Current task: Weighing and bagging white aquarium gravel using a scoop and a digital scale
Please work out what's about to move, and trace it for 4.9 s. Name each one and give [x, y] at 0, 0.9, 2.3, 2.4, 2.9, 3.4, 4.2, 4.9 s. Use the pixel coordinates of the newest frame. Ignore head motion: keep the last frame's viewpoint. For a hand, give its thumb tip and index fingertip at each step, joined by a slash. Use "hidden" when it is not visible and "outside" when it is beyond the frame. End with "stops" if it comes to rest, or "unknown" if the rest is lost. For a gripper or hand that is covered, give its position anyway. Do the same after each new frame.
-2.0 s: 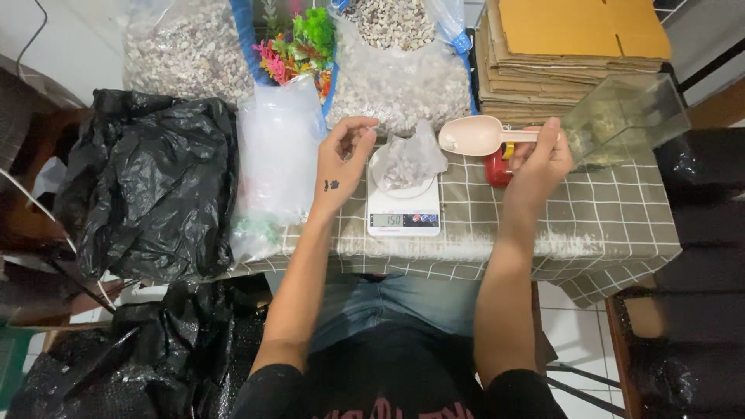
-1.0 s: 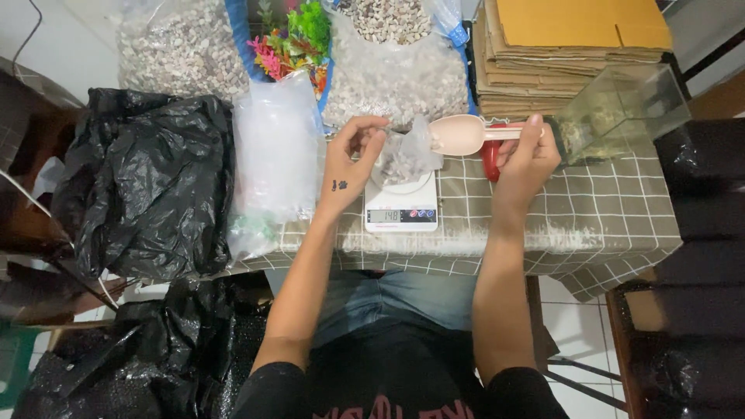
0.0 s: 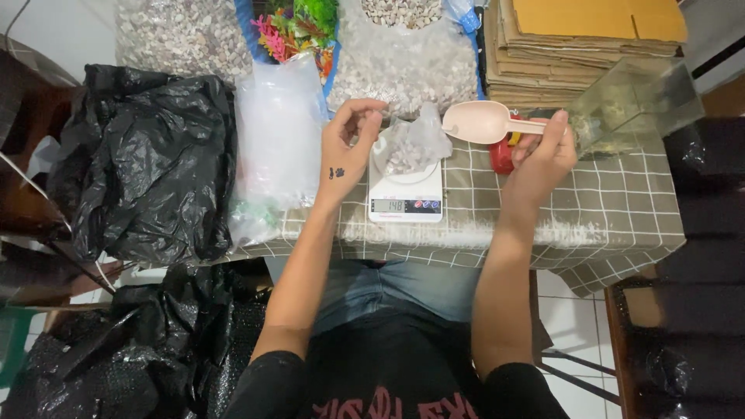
pale pink plastic scoop: [489, 122] [480, 120] [462, 3] outside [508, 95] [512, 122] [484, 138] [509, 138]
small clear bag of gravel: [414, 143] [414, 143] [414, 143] [414, 143] [417, 147] [423, 145] [425, 144] [435, 142]
left hand: [377, 114]/[384, 105] [412, 101]/[424, 92] [409, 76]/[409, 95] [394, 81]/[400, 93] [452, 106]/[413, 127] [435, 105]/[437, 99] [430, 133]/[420, 113] [433, 138]/[433, 108]
right hand: [566, 116]/[531, 124] [553, 114]/[517, 127] [476, 21]/[477, 2] [468, 19]/outside [588, 98]/[554, 98] [601, 128]/[561, 127] [568, 125]/[529, 133] [600, 134]/[558, 135]

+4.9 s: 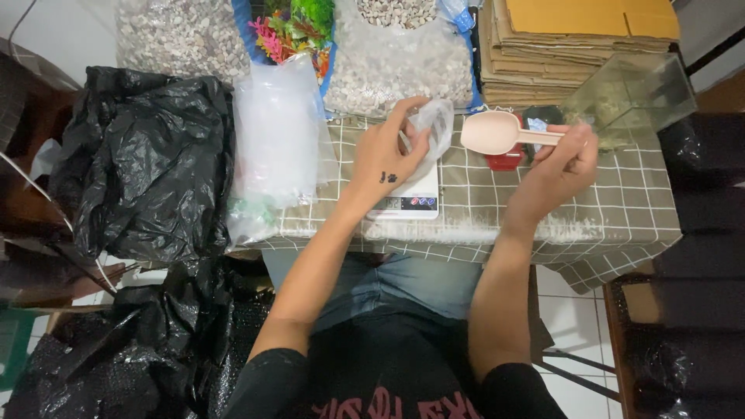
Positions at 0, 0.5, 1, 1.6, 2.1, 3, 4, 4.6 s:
pale pink plastic scoop: [502, 133] [496, 126] [507, 124] [512, 132] [489, 134] [456, 147] [441, 148] [463, 140]
small clear bag of gravel: [428, 137] [416, 114] [409, 118] [410, 143] [410, 143] [419, 155] [415, 147] [415, 144]
left hand: [427, 134]/[426, 105] [418, 103]/[416, 64] [403, 96]/[394, 54] [346, 108]/[353, 93] [378, 107]/[390, 101] [438, 126]/[426, 126] [397, 160]/[395, 138] [381, 142]/[387, 124]
right hand: [590, 127]/[550, 130] [583, 144]/[548, 142] [593, 137]/[558, 133] [608, 142]/[566, 142] [576, 136]/[539, 132] [510, 144]/[486, 142] [496, 125]/[473, 138] [532, 122]/[502, 136]

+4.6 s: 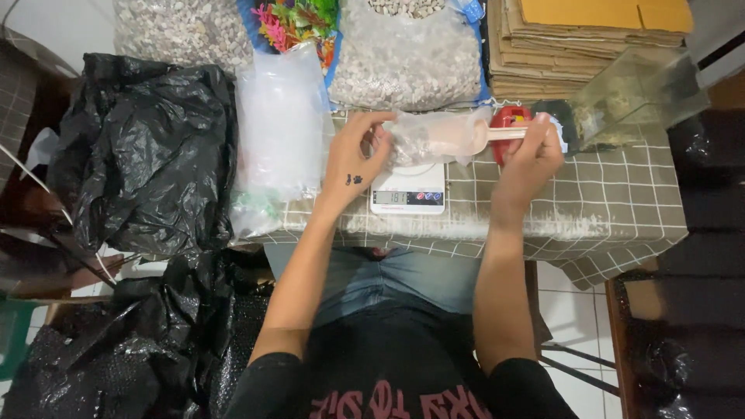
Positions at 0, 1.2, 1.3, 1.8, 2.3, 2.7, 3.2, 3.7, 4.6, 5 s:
pale pink plastic scoop: [471, 135] [520, 72] [515, 63] [537, 76] [538, 81] [536, 85] [523, 88] [541, 89] [539, 94] [538, 95]
small clear bag of gravel: [424, 139] [420, 134] [420, 134] [411, 98] [418, 118] [418, 118] [418, 118] [433, 106] [429, 130] [429, 130]
left hand: [388, 135]/[394, 117] [357, 95]/[366, 87] [368, 98]/[375, 86] [400, 73]/[404, 65] [368, 106]/[375, 66] [356, 88]/[367, 79] [385, 77]/[399, 84] [429, 55]/[403, 78] [397, 82]/[396, 99] [398, 86]/[398, 104]
right hand: [544, 117]/[512, 131] [610, 65]/[578, 88] [608, 56]/[571, 69] [635, 73]/[595, 85] [631, 81]/[592, 92] [632, 87]/[590, 95] [625, 90]/[578, 97] [645, 94]/[599, 98] [645, 98]/[600, 100] [639, 98]/[595, 102]

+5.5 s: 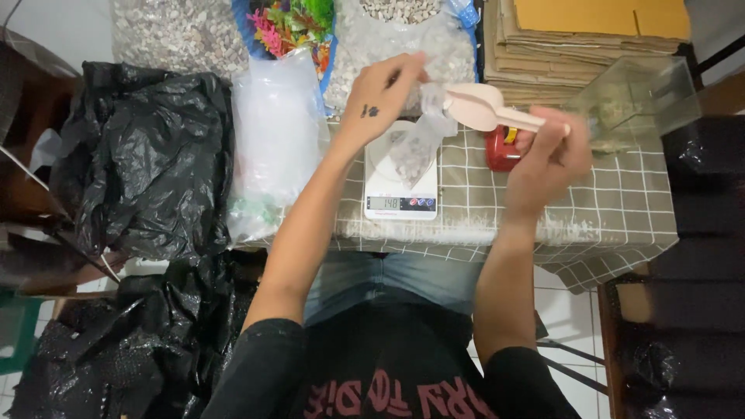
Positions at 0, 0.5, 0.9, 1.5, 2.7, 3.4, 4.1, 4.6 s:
pale pink plastic scoop: [487, 109] [525, 102] [521, 94] [452, 16] outside hidden hidden hidden
small clear bag of gravel: [419, 142] [420, 140] [420, 140] [420, 140] [420, 140] [420, 144] [411, 111] [419, 114]
left hand: [421, 58]/[431, 92] [363, 73]/[377, 96] [374, 88]/[385, 107] [437, 25]/outside outside [416, 131]/[407, 129] [400, 96]/[403, 100] [400, 101]/[409, 95]
right hand: [563, 119]/[534, 115] [618, 120]/[579, 113] [607, 113]/[570, 105] outside outside [451, 62]/[429, 70] [439, 106]/[431, 84] [450, 95]/[443, 97]

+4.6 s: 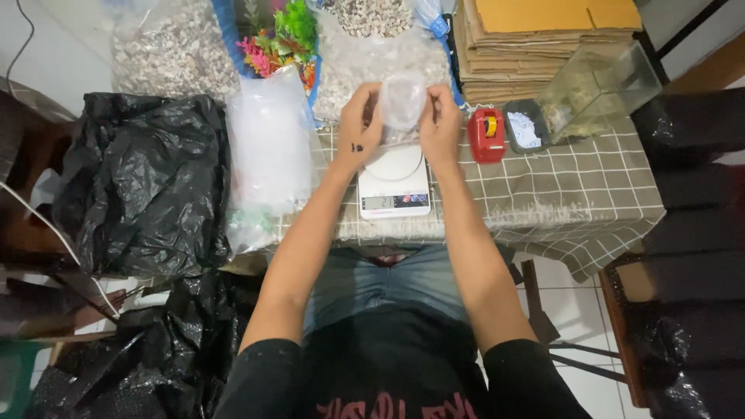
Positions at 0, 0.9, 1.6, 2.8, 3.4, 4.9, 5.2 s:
small clear bag of gravel: [402, 112] [410, 110] [417, 114] [387, 133] [391, 144] [341, 75] [381, 105]
left hand: [382, 101]/[390, 94] [404, 116]/[395, 109] [402, 112]/[407, 110] [358, 99]/[345, 98] [349, 89]/[341, 83] [324, 77]/[320, 70] [365, 89]/[363, 81]
right hand: [429, 93]/[422, 96] [419, 101]/[418, 92] [442, 83]/[446, 83] [398, 102]/[395, 100] [393, 124]/[390, 121] [370, 174]/[367, 133] [445, 81]/[434, 58]

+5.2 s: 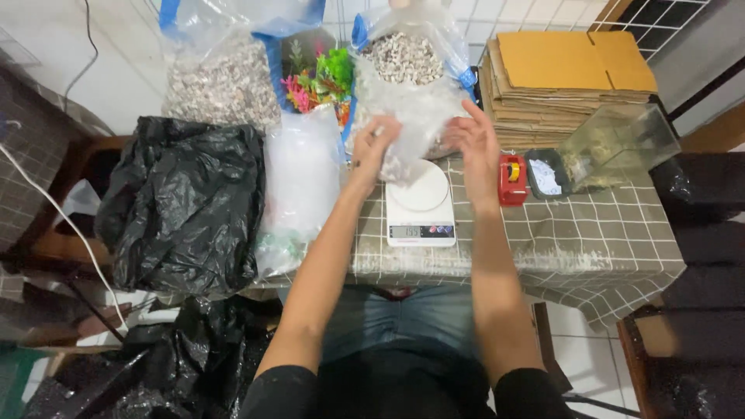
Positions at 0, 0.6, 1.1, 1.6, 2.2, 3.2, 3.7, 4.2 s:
small clear bag of gravel: [411, 142] [418, 159] [400, 144] [405, 144] [402, 141] [423, 158] [412, 161] [417, 170]
left hand: [397, 127]/[395, 120] [414, 140]/[415, 121] [386, 120]/[377, 117] [394, 124]/[394, 124] [387, 124]/[389, 126] [403, 129]/[404, 132] [399, 131]/[401, 133] [414, 144]/[419, 142]
right hand: [477, 126]/[466, 104] [451, 121]/[437, 123] [455, 123]/[464, 99] [444, 129]/[448, 122] [427, 134]/[433, 122] [486, 107]/[474, 103] [438, 145]/[431, 139] [463, 115]/[462, 113]

